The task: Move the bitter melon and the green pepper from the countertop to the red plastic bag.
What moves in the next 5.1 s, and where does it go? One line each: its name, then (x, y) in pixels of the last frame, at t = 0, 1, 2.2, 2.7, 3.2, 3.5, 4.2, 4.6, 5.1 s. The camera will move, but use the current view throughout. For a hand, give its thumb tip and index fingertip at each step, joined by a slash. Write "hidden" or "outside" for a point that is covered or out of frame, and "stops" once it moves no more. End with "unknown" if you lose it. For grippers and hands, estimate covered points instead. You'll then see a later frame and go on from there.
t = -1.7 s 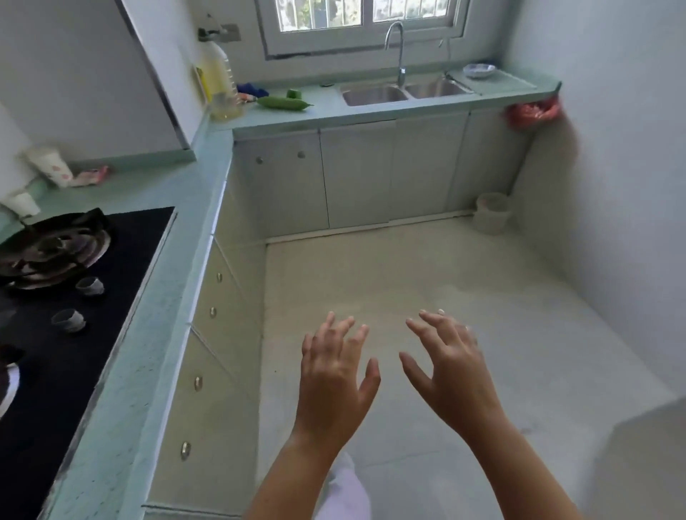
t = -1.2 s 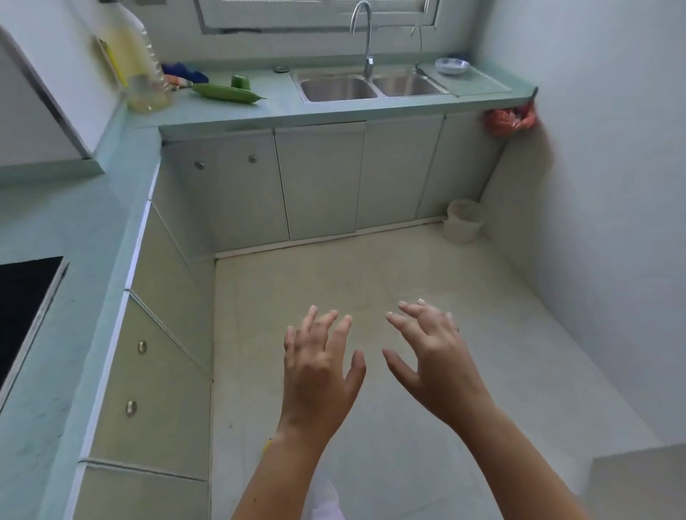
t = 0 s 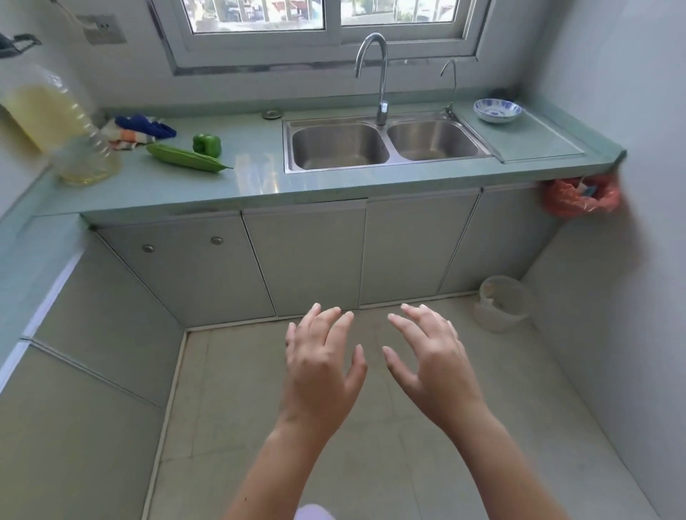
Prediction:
long green bitter melon: (187, 159) (187, 159) (187, 159) (196, 168) (193, 166) (189, 166) (149, 173) (130, 210) (136, 246)
green bell pepper: (207, 145) (207, 145) (207, 145) (205, 146) (206, 146) (206, 147) (173, 157) (144, 182) (124, 208)
left hand: (357, 345)/(349, 315) (182, 177)/(179, 174) (185, 149)/(173, 142) (194, 157)/(177, 151) (190, 155)/(177, 147) (184, 154)/(173, 144) (148, 166)/(129, 144) (120, 199)/(91, 180) (119, 237)/(76, 222)
right hand: (387, 346)/(391, 318) (209, 168)/(214, 162) (205, 145)/(200, 133) (199, 146)/(195, 135) (199, 143)/(198, 136) (199, 144)/(198, 136) (166, 157)/(158, 141) (137, 181)/(124, 170) (127, 213)/(89, 195)

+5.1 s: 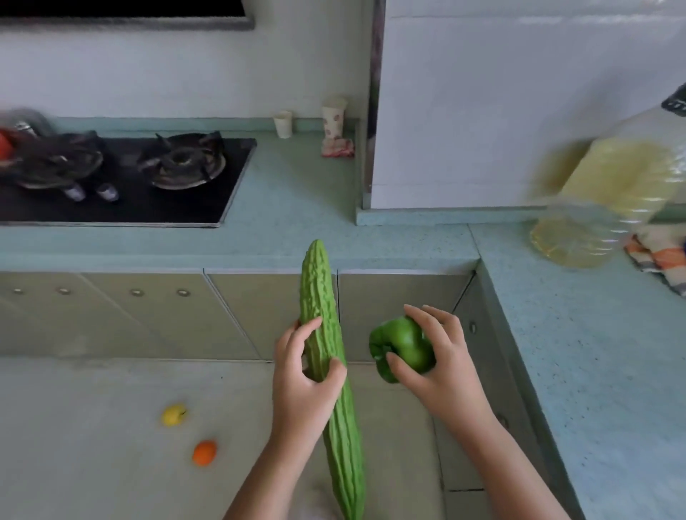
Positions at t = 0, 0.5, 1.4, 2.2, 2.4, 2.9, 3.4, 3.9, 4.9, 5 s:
long green bitter melon: (331, 382) (182, 511) outside outside outside outside outside outside outside outside
green bell pepper: (402, 347) (241, 427) outside outside outside outside outside outside outside outside
left hand: (336, 360)/(328, 318) (178, 475)/(141, 432) outside outside outside outside outside outside outside outside
right hand: (385, 357)/(399, 307) (230, 447)/(228, 387) outside outside outside outside outside outside outside outside

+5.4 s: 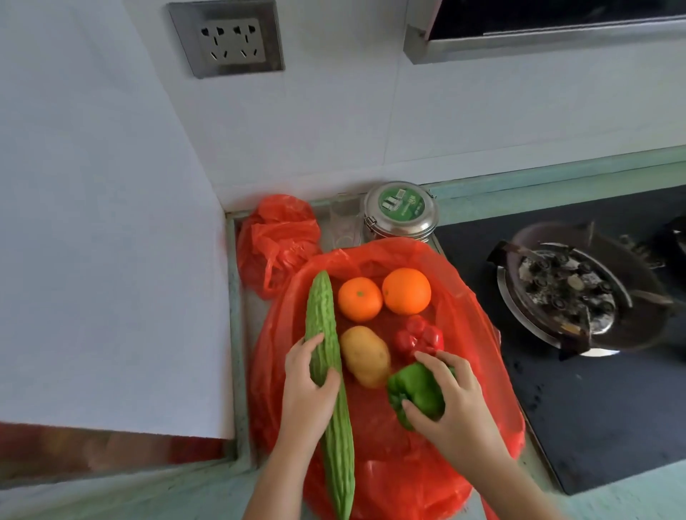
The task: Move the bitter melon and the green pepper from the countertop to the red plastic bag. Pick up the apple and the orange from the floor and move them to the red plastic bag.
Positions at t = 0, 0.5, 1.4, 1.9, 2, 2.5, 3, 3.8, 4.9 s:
long green bitter melon: (332, 392) (335, 373) (328, 367) (328, 367) (328, 367) (328, 367) (328, 367) hidden hidden
green bell pepper: (418, 393) (431, 373) (438, 377) (438, 377) (438, 377) (438, 377) (438, 377) hidden hidden
left hand: (334, 367)/(329, 331) (340, 354)/(331, 320) (354, 376)/(346, 349) (399, 425)/(393, 387) (423, 446)/(416, 402) outside unknown
right hand: (401, 401)/(412, 349) (413, 388)/(433, 340) (423, 383)/(443, 335) (461, 432)/(477, 382) (489, 459)/(504, 406) outside unknown

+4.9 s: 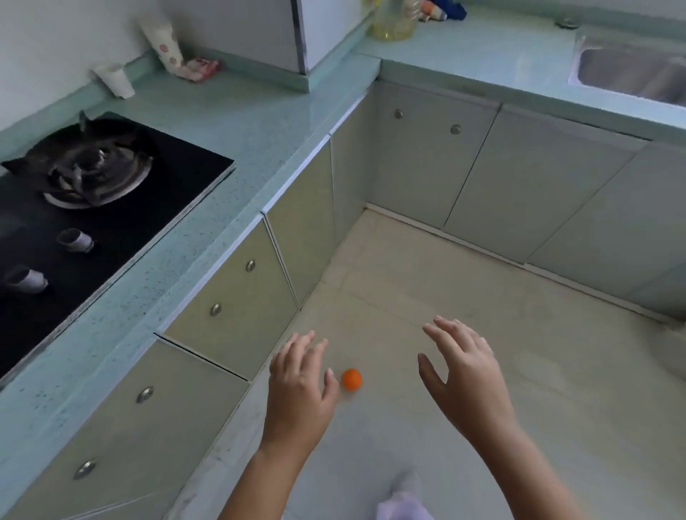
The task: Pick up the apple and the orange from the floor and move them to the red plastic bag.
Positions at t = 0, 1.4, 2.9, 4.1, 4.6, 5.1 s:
yellow apple: (306, 402) (306, 402) (301, 402) (304, 313) (310, 254) (339, 219)
orange: (352, 380) (352, 380) (349, 376) (347, 294) (370, 233) (418, 188)
left hand: (326, 367)/(323, 343) (312, 385)/(303, 382) (309, 401)/(294, 394) (314, 312)/(297, 299) (326, 252)/(301, 234) (365, 217)/(328, 190)
right hand: (422, 358)/(426, 331) (350, 373)/(346, 362) (345, 383)/(342, 367) (338, 300)/(344, 280) (359, 241)/(363, 212) (397, 203)/(411, 157)

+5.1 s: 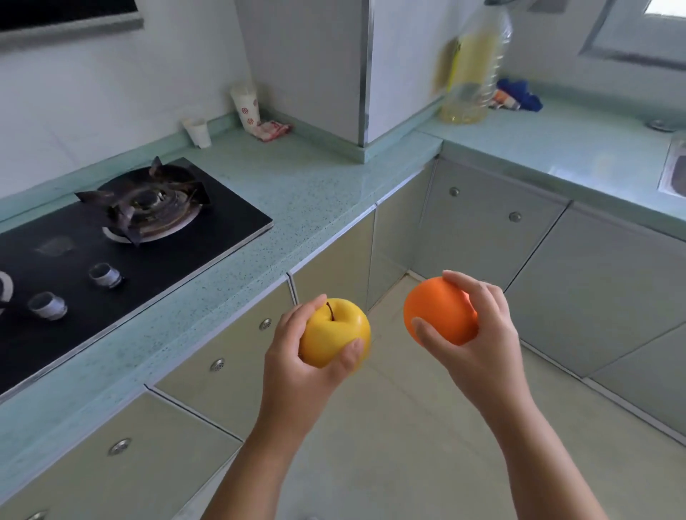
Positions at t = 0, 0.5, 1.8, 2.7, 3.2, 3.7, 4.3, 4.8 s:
yellow apple: (336, 335) (376, 384) hidden hidden hidden hidden hidden outside
orange: (441, 313) (527, 350) outside hidden hidden hidden outside outside
left hand: (363, 344)/(331, 297) (418, 392)/(355, 299) unknown
right hand: (411, 325)/(436, 277) (472, 360)/(511, 286) outside unknown

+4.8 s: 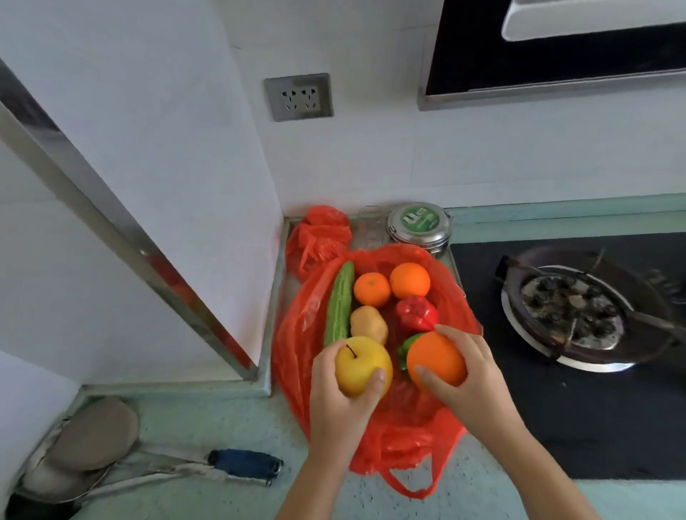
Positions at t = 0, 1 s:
orange: (436, 361) (428, 378)
left hand: (383, 373)/(351, 337) (394, 372)/(373, 339)
right hand: (415, 369)/(433, 322) (406, 381)/(429, 348)

